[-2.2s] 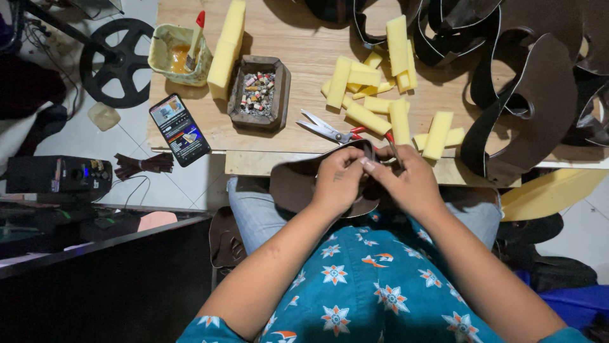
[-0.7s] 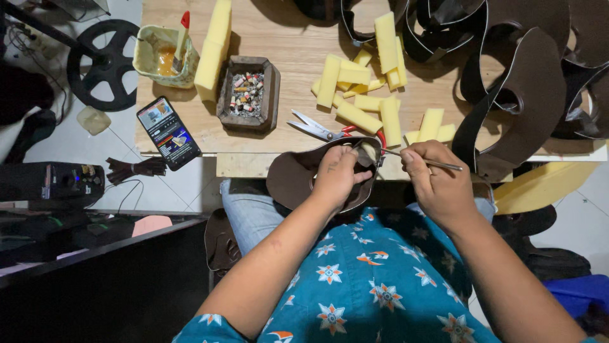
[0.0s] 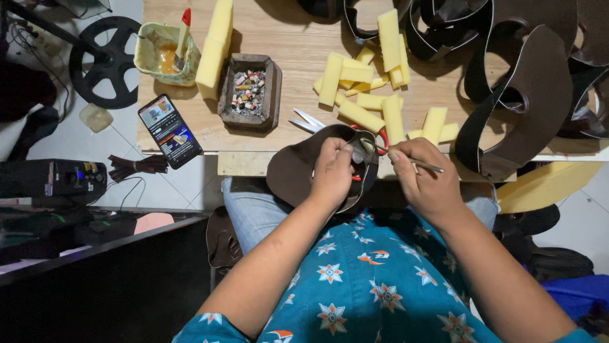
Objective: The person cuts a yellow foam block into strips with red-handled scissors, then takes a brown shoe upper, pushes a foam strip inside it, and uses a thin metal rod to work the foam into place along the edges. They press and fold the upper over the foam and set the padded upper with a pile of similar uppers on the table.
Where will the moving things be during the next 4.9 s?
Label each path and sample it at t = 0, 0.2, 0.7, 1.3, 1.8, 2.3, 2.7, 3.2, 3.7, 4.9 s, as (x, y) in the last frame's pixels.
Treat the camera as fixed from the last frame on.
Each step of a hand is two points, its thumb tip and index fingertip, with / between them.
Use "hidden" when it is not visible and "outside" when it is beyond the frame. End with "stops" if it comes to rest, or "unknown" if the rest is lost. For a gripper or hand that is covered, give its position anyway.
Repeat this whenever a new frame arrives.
brown shoe upper: (295, 170) (296, 172) (296, 173) (298, 175) (346, 192) (338, 199) (331, 226) (340, 240) (312, 198) (430, 188)
thin metal rod: (415, 161) (405, 161) (401, 165) (414, 170) (422, 164) (476, 146) (406, 132) (414, 124) stops
left hand: (349, 147)/(350, 150) (353, 148)/(352, 151) (359, 152)/(357, 153) (362, 154)/(362, 150) (364, 142)/(370, 137) (353, 139)/(356, 131) (333, 164)/(324, 157) (340, 153)/(344, 161) (340, 179)/(345, 158) (359, 193)/(357, 168)
right hand: (394, 155)/(394, 154) (385, 156)/(387, 154) (384, 162)/(385, 157) (391, 166)/(390, 161) (402, 162)/(400, 161) (430, 137)/(425, 136) (412, 148)/(397, 124) (370, 177)/(370, 160) (364, 187)/(371, 179) (366, 189)/(361, 182)

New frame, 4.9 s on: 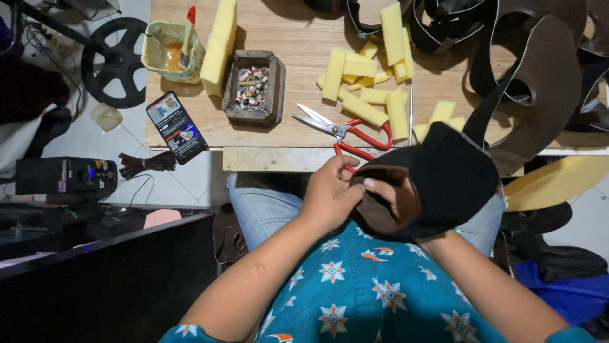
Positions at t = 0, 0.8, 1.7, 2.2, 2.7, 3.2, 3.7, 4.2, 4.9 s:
brown shoe upper: (433, 183) (319, 185) (302, 191) (304, 199) (302, 211) (308, 206) (313, 196) (331, 245) (405, 58)
left hand: (361, 188)/(360, 163) (345, 164)/(354, 150) (339, 145)/(349, 152) (352, 164)/(357, 152) (348, 170)/(352, 168) (350, 178)/(355, 165) (355, 195)/(352, 166) (346, 171)/(344, 167) (359, 161)/(357, 135)
right hand: (369, 184)/(364, 177) (360, 175)/(370, 173) (357, 174)/(373, 156) (358, 174)/(367, 164) (359, 173)/(373, 173) (364, 169)/(366, 170) (359, 181)/(356, 178) (360, 186)/(359, 178) (389, 126)/(390, 115)

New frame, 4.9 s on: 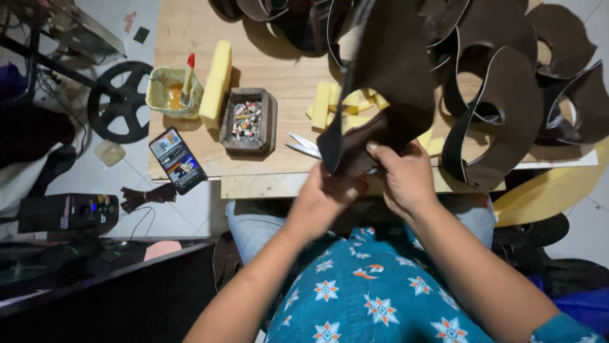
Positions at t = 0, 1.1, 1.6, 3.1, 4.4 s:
brown shoe upper: (381, 91) (401, 124) (360, 129) (327, 257) (275, 229)
left hand: (347, 183)/(344, 159) (331, 162)/(327, 144) (334, 165)/(332, 149) (339, 199)/(339, 190) (307, 182)/(314, 176)
right hand: (372, 150)/(372, 140) (368, 157)/(369, 142) (360, 160)/(357, 149) (344, 198)/(345, 190) (349, 188)/(344, 181)

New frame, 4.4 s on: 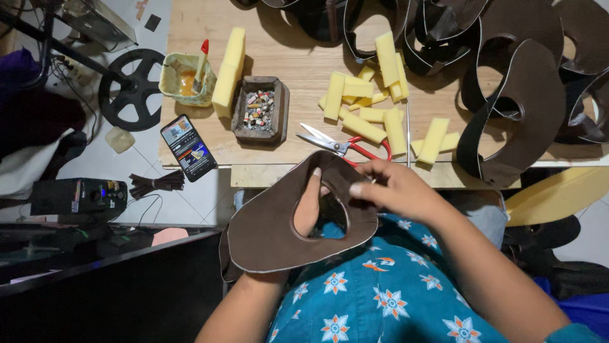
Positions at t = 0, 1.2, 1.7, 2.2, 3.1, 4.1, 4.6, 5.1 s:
brown shoe upper: (285, 219) (333, 146) (372, 175) (336, 154) (284, 186) (305, 227) (310, 232) (292, 235)
left hand: (320, 173)/(327, 168) (355, 197)/(353, 171) (352, 196)/(359, 185) (352, 222)/(348, 169) (340, 186)/(334, 177) (352, 199)/(351, 199) (350, 208)/(347, 213) (342, 207)/(344, 212)
right hand: (362, 180)/(357, 173) (379, 193)/(371, 163) (369, 229)/(360, 198) (396, 189)/(394, 168) (374, 184)/(369, 178) (365, 194)/(365, 187) (365, 198)/(363, 189) (407, 142)/(415, 128)

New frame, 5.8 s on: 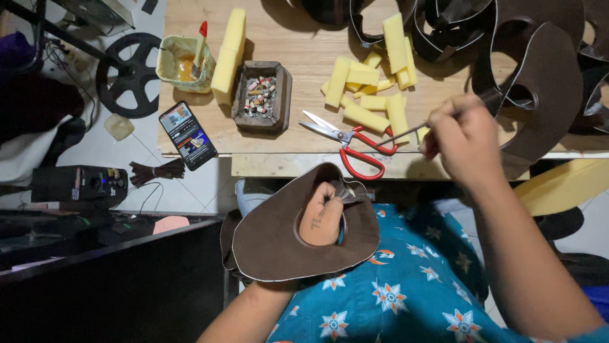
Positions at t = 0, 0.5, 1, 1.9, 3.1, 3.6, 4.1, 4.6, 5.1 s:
brown shoe upper: (290, 229) (293, 227) (288, 223) (291, 207) (338, 192) (317, 204) (302, 214) (310, 210) (302, 215)
thin metal rod: (417, 128) (401, 191) (403, 195) (416, 180) (387, 204) (391, 204) (389, 205) (386, 202) (385, 201)
left hand: (337, 199)/(339, 205) (343, 201)/(343, 209) (342, 205)/(347, 212) (354, 207)/(350, 195) (362, 218)/(348, 182) (364, 221)/(360, 178) (365, 224)/(360, 185) (354, 202)/(363, 187) (352, 197)/(358, 189)
right hand: (436, 122)/(439, 122) (396, 196)/(395, 191) (397, 200)/(395, 197) (413, 178)/(406, 181) (401, 224)/(382, 201) (410, 223)/(392, 201) (401, 230)/(387, 210) (402, 226)/(386, 205) (398, 227)/(382, 204)

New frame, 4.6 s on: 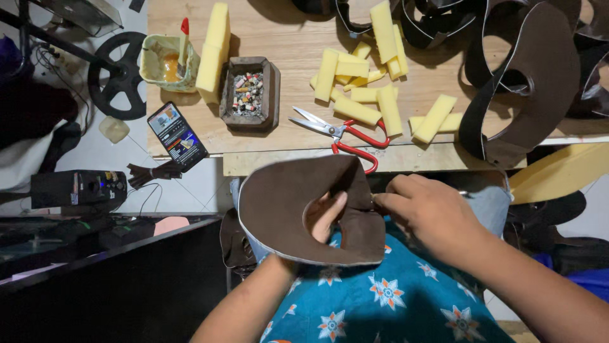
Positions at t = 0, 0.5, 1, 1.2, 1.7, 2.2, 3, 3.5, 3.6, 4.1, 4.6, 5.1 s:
brown shoe upper: (303, 208) (295, 212) (295, 219) (295, 240) (318, 251) (290, 228) (350, 239) (358, 245) (358, 241) (354, 247) (353, 243) (350, 240)
thin metal rod: (377, 197) (376, 197) (378, 199) (396, 175) hidden hidden (372, 169) hidden hidden hidden hidden hidden
left hand: (347, 198)/(356, 182) (345, 192)/(351, 183) (345, 192)/(354, 187) (338, 214)/(334, 177) (342, 182)/(347, 176) (340, 206)/(341, 181) (346, 191)/(334, 175) (343, 186)/(336, 178) (347, 188)/(336, 176) (346, 188)/(343, 177) (345, 187)/(342, 176) (351, 194)/(349, 189)
right hand: (396, 220)/(379, 200) (392, 221)/(375, 198) (390, 222)/(375, 199) (395, 198)/(396, 179) (356, 195)/(371, 190) (353, 195)/(356, 190) (362, 195)/(370, 180) (364, 198)/(368, 188) (364, 203)/(364, 191) (356, 201)/(370, 188) (362, 203)/(359, 190) (360, 194)/(371, 180)

